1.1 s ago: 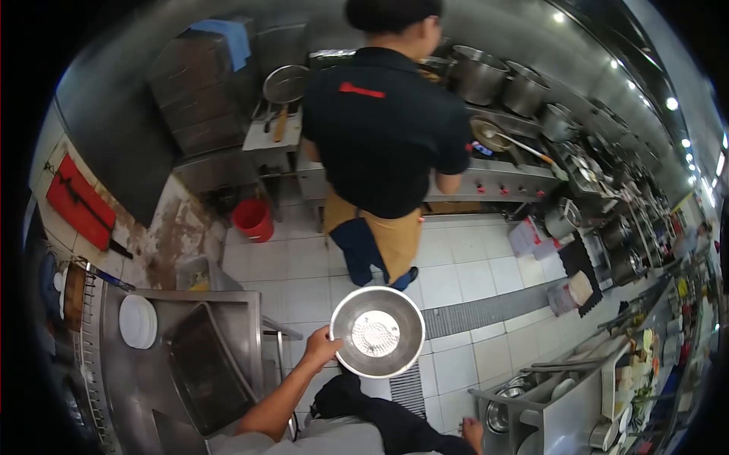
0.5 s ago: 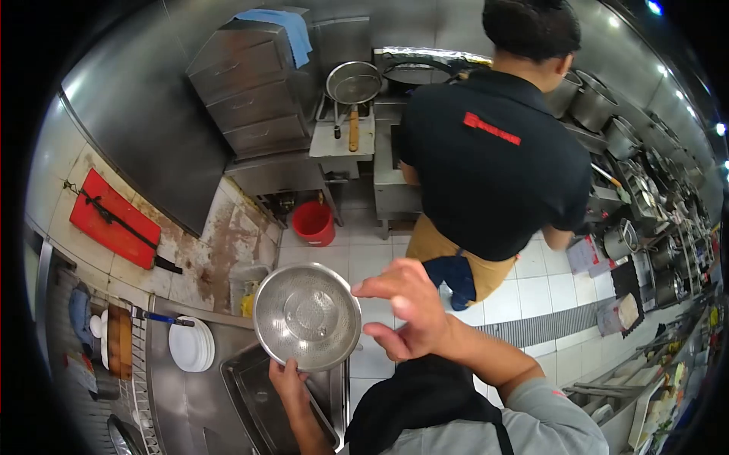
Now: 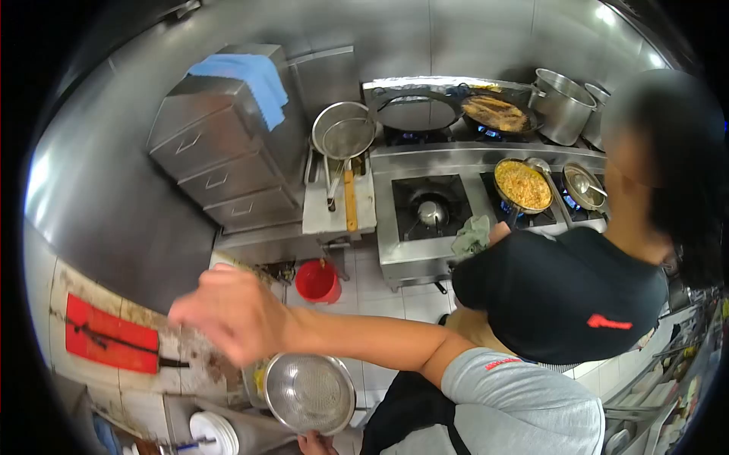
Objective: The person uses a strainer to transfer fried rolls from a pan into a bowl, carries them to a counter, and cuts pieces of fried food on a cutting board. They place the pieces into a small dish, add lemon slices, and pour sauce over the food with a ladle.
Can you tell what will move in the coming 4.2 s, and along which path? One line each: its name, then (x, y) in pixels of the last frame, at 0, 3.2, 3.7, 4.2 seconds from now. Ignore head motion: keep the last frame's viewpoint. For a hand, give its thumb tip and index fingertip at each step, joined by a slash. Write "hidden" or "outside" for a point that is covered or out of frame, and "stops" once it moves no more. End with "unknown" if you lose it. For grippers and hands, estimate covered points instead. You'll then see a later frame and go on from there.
perforated steel bowl: (309, 394) hidden hidden (389, 222)

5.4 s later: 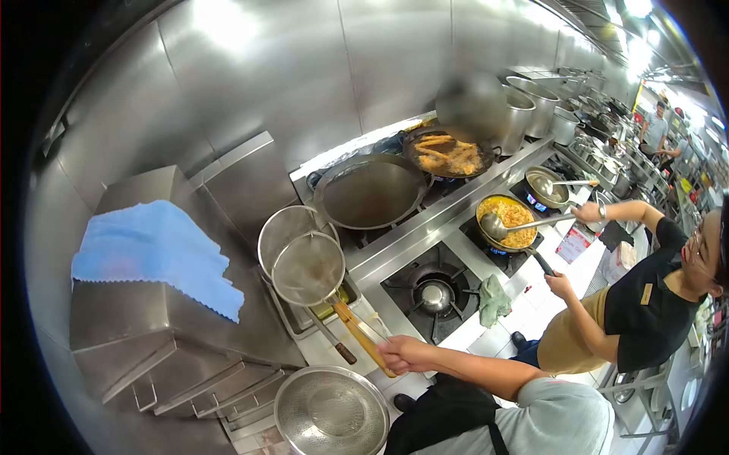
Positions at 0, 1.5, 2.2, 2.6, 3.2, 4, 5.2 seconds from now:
perforated steel bowl: (331, 412) (369, 351) (371, 352) (372, 340) (373, 323) (376, 309) (370, 266)
metal-handled mesh strainer: (308, 268) (465, 156) (463, 159) (456, 155) (446, 150) (453, 135) (451, 150)
larger bunch of fried rolls: (442, 157) (445, 156) (444, 155) (438, 152) (431, 147) stops
left hand: outside/(330, 454) (370, 395)/(373, 396) (366, 394)/(367, 390) unknown
right hand: (377, 342)/(383, 352) (476, 169)/(474, 166) (481, 175)/(479, 172) unknown

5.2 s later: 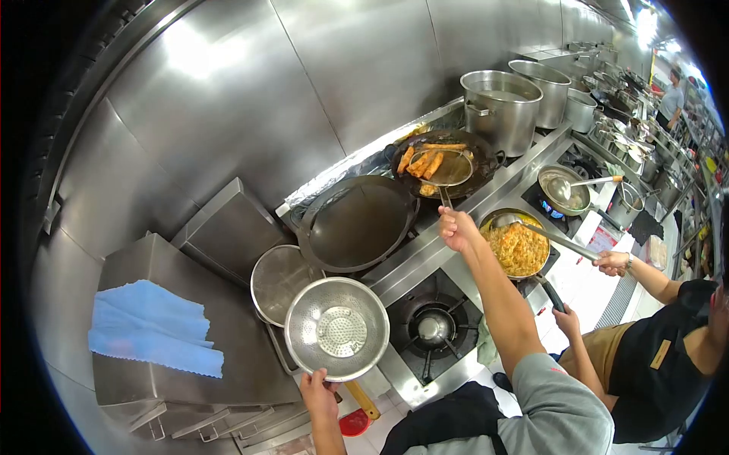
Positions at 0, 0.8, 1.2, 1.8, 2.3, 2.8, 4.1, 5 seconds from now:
perforated steel bowl: (337, 329) (328, 300) (346, 225) (381, 196) (388, 191) (370, 229) (353, 297) (339, 265)
metal-handled mesh strainer: (443, 166) (446, 164) (440, 146) (393, 154) (440, 111) (450, 126) (447, 158) (439, 156)
larger bunch of fried rolls: (420, 163) (427, 160) (425, 145) (375, 188) (385, 186) (366, 223) (346, 289) (333, 259)
pair of fried rolls: (447, 147) (447, 147) (447, 147) (447, 147) (447, 147) (447, 147) (425, 158) (417, 155)
left hand: (322, 368)/(319, 365) (312, 338)/(310, 332) (329, 250)/(327, 247) (365, 208)/(364, 207) (371, 214)/(369, 212) (348, 261)/(345, 261) (332, 335)/(329, 330) (326, 295)/(323, 295)
right hand: (444, 206)/(442, 205) (454, 207)/(452, 208) (468, 202)/(463, 203) (470, 266)/(466, 273) (489, 205)/(480, 212) (504, 173)/(508, 177) (469, 198)/(466, 199) (470, 205)/(465, 206)

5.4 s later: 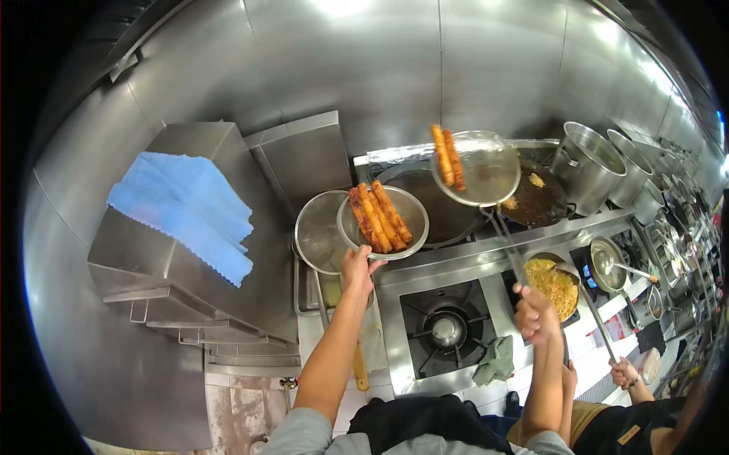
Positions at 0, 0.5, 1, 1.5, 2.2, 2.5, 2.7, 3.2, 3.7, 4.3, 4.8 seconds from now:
perforated steel bowl: (383, 223) (334, 238) (343, 240) (377, 248) (355, 314) (363, 314) (364, 315) (361, 322) (347, 312) (326, 267) (322, 268)
metal-handled mesh strainer: (476, 168) (355, 211) (370, 187) (519, 166) (537, 202) (521, 186) (519, 184) (527, 177) (525, 180) (431, 181) (342, 228)
larger bunch of fried rolls: (379, 217) (332, 244) (340, 243) (367, 245) (345, 308) (353, 306) (356, 308) (354, 315) (338, 307) (317, 265) (312, 269)
pair of fried rolls: (448, 157) (340, 227) (351, 233) (376, 235) (358, 298) (365, 296) (370, 298) (367, 304) (347, 296) (325, 256) hidden
golden fried dumplings: (523, 191) (523, 191) (523, 191) (523, 191) (523, 191) (531, 184) (529, 180) (534, 171) (520, 175) (407, 185) (325, 254)
left hand: (368, 245)/(367, 242) (329, 266)/(327, 264) (335, 271)/(335, 272) (353, 282)/(350, 287) (334, 352)/(331, 346) (339, 354)/(335, 346) (343, 355)/(339, 347) (339, 361)/(334, 352) (328, 351)/(324, 343) (316, 293)/(315, 289) (318, 291)/(317, 289)
right hand: (527, 284)/(518, 287) (426, 352)/(425, 351) (426, 344)/(426, 341) (525, 270)/(515, 273) (518, 233)/(516, 235) (509, 213)/(509, 211) (512, 215)/(511, 215) (521, 221)/(520, 221) (522, 229)/(520, 229) (504, 292)/(497, 296) (418, 353)/(419, 353)

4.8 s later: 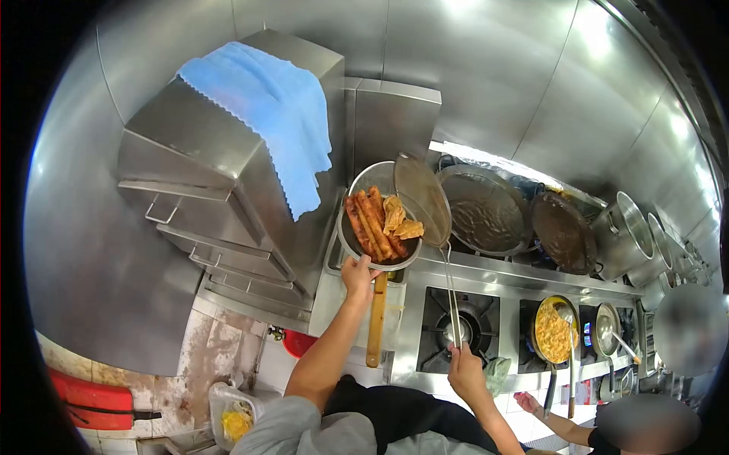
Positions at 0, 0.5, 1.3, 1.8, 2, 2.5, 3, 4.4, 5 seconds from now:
perforated steel bowl: (380, 232) (368, 256) (353, 306) (397, 354) (423, 374) (446, 410) (450, 423) (440, 415) outside
metal-handled mesh strainer: (423, 201) (435, 183) (396, 209) (398, 218) (398, 218) (398, 218) hidden hidden hidden
larger bunch of fried rolls: (370, 229) (357, 250) (337, 291) (388, 334) (417, 354) (454, 395) (464, 419) (448, 414) outside
golden fried dumplings: (400, 220) (385, 239) (362, 289) (408, 343) (435, 369) (451, 422) (442, 441) (430, 420) outside
left hand: (368, 253)/(367, 251) (345, 284)/(343, 278) (313, 328)/(314, 324) (345, 364)/(350, 355) (371, 376)/(379, 365) (416, 385)/(424, 384) (448, 388)/(450, 391) (448, 410)/(448, 414) unknown
right hand: (456, 345)/(454, 346) (457, 319)/(447, 324) (397, 327)/(397, 327) (432, 417)/(430, 413) (437, 435)/(434, 432) outside (378, 446)/(379, 445) (356, 389)/(354, 388) unknown

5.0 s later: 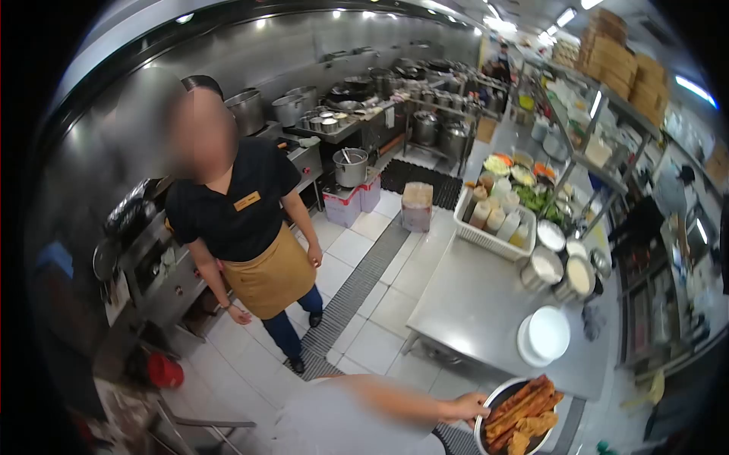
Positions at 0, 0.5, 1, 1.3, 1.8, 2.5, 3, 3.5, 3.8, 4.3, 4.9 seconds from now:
perforated steel bowl: (604, 356) (629, 343) (607, 331) (601, 335) (593, 321) (585, 317) (579, 321) stops
larger bunch of fried rolls: (606, 348) (630, 336) (607, 326) (601, 332) (592, 317) (586, 320) (581, 325) stops
golden fried dumplings: (611, 360) (636, 345) (609, 329) (602, 329) (594, 315) (586, 309) (580, 313) stops
blue-handled metal utensil: hidden hidden hidden hidden hidden (596, 263) (596, 263) (588, 264) (584, 264) (577, 265) (583, 263)

